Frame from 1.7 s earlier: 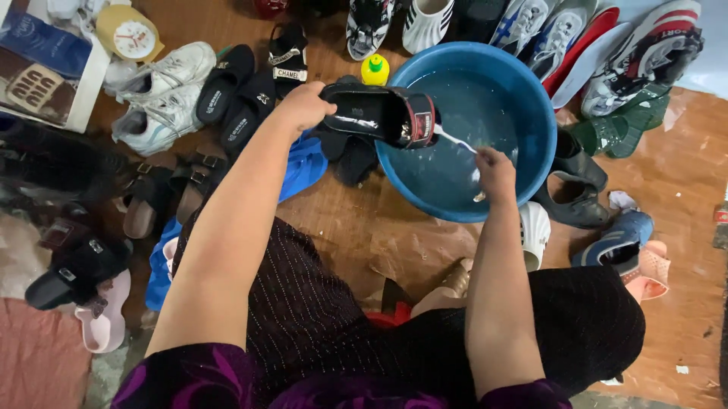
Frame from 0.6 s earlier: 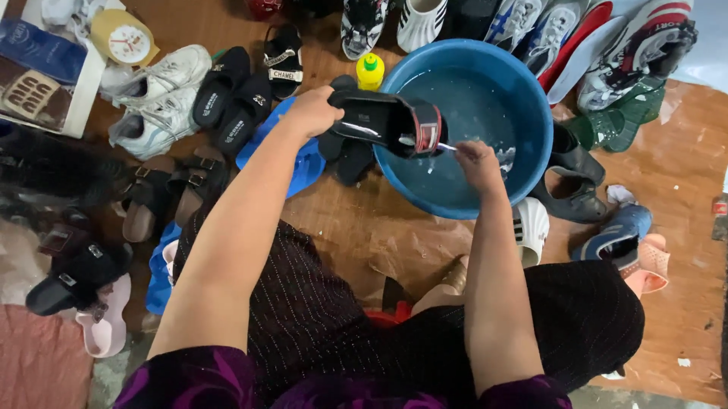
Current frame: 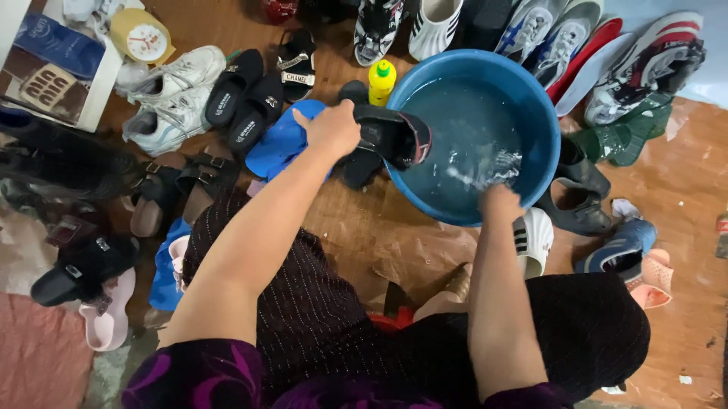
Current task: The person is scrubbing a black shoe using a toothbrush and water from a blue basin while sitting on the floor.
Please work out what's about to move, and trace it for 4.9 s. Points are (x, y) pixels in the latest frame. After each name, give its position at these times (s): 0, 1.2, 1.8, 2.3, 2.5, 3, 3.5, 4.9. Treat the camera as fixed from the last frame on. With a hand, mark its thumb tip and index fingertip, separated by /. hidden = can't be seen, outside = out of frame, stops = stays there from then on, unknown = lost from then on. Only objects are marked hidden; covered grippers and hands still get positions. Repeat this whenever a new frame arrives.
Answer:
black slide sandal with red-trimmed strap: (387, 134) (401, 148) (393, 143) (393, 139) (398, 138) (396, 139) (400, 135) (393, 127)
white and purple toothbrush: hidden (444, 153) (445, 154) (460, 151) (421, 143) (423, 147) (398, 158) (450, 154)
left hand: (355, 123)/(346, 114) (368, 136)/(371, 125) (345, 138)/(349, 125) (353, 136)/(350, 125) (376, 137)/(368, 121) (378, 137)/(366, 122) (378, 145)/(393, 113) (362, 143)/(357, 124)
right hand: (493, 194)/(492, 195) (455, 181)/(447, 184) (453, 180)/(447, 181) (470, 177)/(467, 178) (431, 176)/(426, 174) (430, 177)/(427, 178) (409, 190)/(401, 190) (451, 181)/(451, 185)

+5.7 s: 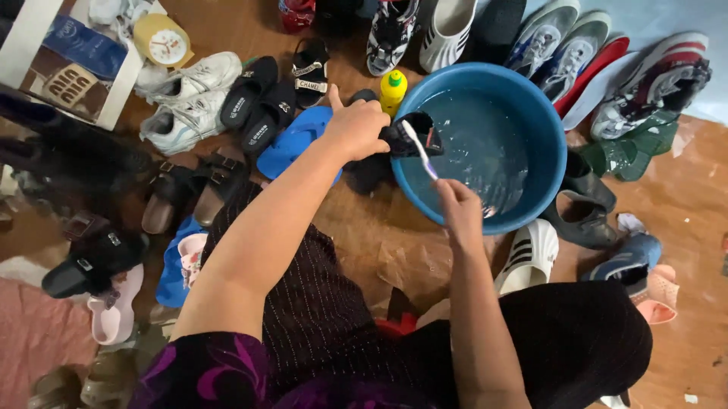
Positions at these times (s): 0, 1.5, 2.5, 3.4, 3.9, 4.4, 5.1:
black slide sandal with red-trimmed strap: (405, 136) (400, 151) (383, 165) (379, 160) (384, 158) (412, 154) (415, 160)
white and purple toothbrush: (423, 155) (452, 178) (435, 180) (433, 183) (458, 187) (464, 158) (450, 168)
left hand: (385, 147)/(381, 127) (351, 148)/(354, 139) (359, 152)/(343, 150) (356, 142)/(339, 151) (366, 145)/(347, 143) (393, 147)/(388, 126) (395, 151)/(388, 136)
right hand: (438, 185)/(435, 186) (466, 197)/(471, 201) (443, 192)/(447, 195) (449, 193)/(453, 193) (478, 201)/(485, 207) (476, 182)/(474, 186) (463, 192)/(460, 196)

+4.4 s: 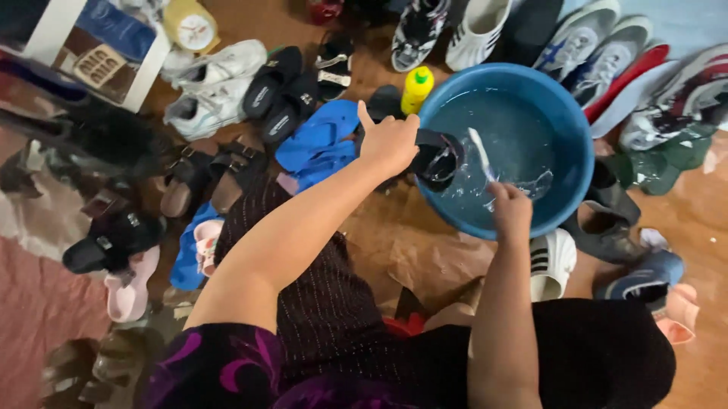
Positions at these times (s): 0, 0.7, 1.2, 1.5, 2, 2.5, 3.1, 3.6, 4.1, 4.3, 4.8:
black slide sandal with red-trimmed strap: (431, 153) (434, 160) (439, 159) (434, 157) (422, 153) (419, 155) (412, 152) (410, 148) (416, 147) (418, 151) (420, 141)
white and purple toothbrush: (483, 159) (469, 169) (482, 176) (479, 174) (485, 172) (452, 168) (456, 179) (448, 176) (448, 176) (453, 175) (454, 172)
left hand: (412, 145)/(408, 123) (414, 150)/(408, 134) (399, 151)/(399, 136) (386, 143)/(387, 135) (374, 141)/(379, 128) (375, 148)/(375, 138) (386, 157)/(370, 142) (386, 153)/(369, 142) (390, 139)/(378, 129) (393, 143)/(379, 134) (392, 121)/(375, 126)
right hand: (494, 185)/(492, 189) (481, 194)/(477, 198) (491, 202)/(483, 207) (486, 198)/(481, 203) (496, 195)/(495, 199) (461, 195)/(456, 196) (457, 204)/(448, 208) (448, 203)/(438, 212) (436, 201)/(425, 207) (443, 201)/(433, 209) (443, 197)/(439, 201)

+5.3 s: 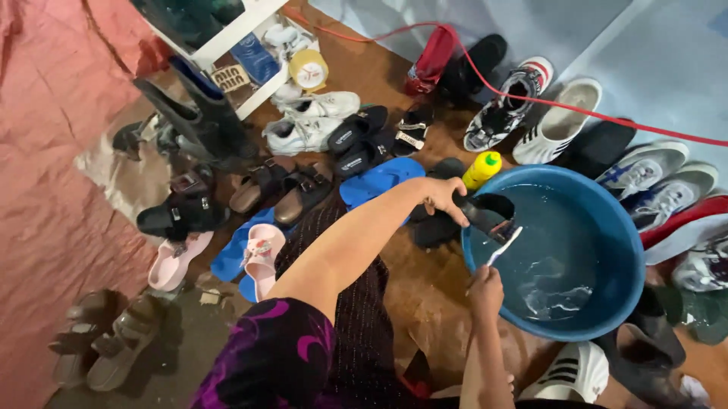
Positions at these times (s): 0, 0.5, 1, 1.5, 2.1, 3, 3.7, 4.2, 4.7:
black slide sandal with red-trimmed strap: (483, 214) (477, 187) (486, 189) (485, 190) (479, 188) (484, 191) (483, 190) (481, 191) (476, 201)
white and purple toothbrush: (502, 248) (488, 220) (504, 231) (523, 240) (499, 221) (494, 223) (492, 223) (488, 218) (504, 237)
left hand: (465, 229)/(462, 198) (446, 195)/(453, 177) (450, 201)/(457, 176) (449, 198)/(454, 174) (444, 191)/(448, 173) (447, 201)/(452, 180) (443, 199)/(449, 178) stops
right hand: (487, 268)/(477, 275) (475, 246)/(473, 251) (492, 254)/(491, 258) (531, 264)/(529, 270) (500, 254)/(496, 248) (498, 253)/(492, 253) (492, 251)/(485, 253) (491, 248)/(486, 248) (507, 265)/(496, 265)

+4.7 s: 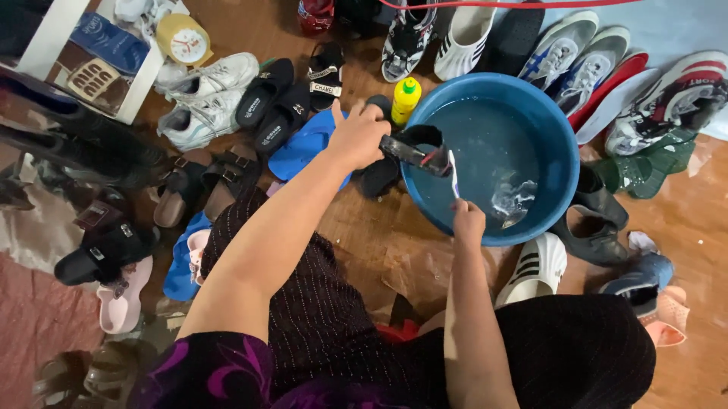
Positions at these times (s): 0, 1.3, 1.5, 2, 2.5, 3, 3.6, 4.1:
black slide sandal with red-trimmed strap: (413, 151) (398, 163) (394, 151) (418, 153) (417, 150) (412, 155) (401, 156) (402, 156)
white and purple toothbrush: (454, 178) (450, 167) (462, 164) (425, 148) (423, 156) (442, 162) (456, 184) (457, 196)
left hand: (380, 155)/(382, 137) (365, 143)/(363, 134) (366, 138)/(363, 127) (399, 147)/(394, 130) (398, 142)/(391, 130) (372, 139)/(375, 128) (338, 147)/(350, 159) (346, 150)/(356, 161)
right hand: (463, 204)/(453, 208) (450, 172)/(452, 168) (475, 174)/(476, 171) (442, 181)/(435, 186) (430, 189)/(426, 196) (447, 191)/(442, 200) (459, 202)/(452, 211) (464, 209)/(468, 218)

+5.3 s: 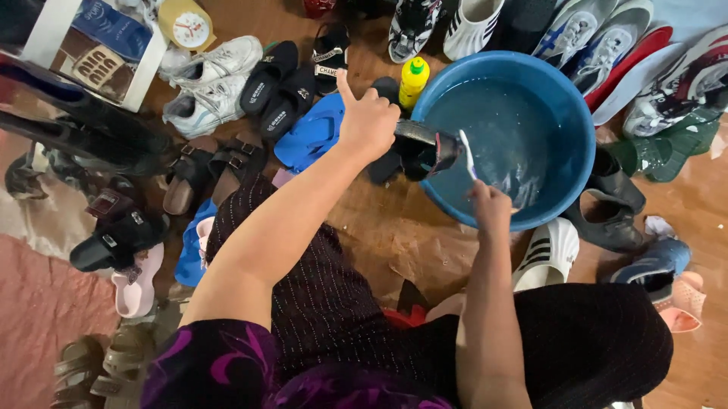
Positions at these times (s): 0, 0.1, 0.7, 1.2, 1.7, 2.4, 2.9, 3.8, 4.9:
black slide sandal with red-trimmed strap: (422, 145) (426, 148) (427, 158) (440, 157) (466, 158) (497, 174) (549, 149) (534, 141) (549, 128)
white and purple toothbrush: (469, 158) (468, 154) (454, 156) (484, 122) (495, 103) (447, 81) (464, 102) (493, 138) (462, 131)
left hand: (387, 123)/(384, 122) (396, 120)/(394, 120) (415, 119)/(411, 125) (456, 111)/(450, 117) (470, 152)/(478, 107) (459, 84)/(448, 95) (444, 167)/(435, 177) (475, 172)/(472, 170) (453, 155)/(452, 143)
right hand: (479, 185)/(469, 195) (480, 182)/(471, 191) (473, 182)/(462, 193) (472, 168)/(477, 146) (484, 162)/(496, 141) (517, 168)/(524, 159) (574, 145)/(597, 150) (558, 139)/(582, 134) (596, 125)/(604, 131)

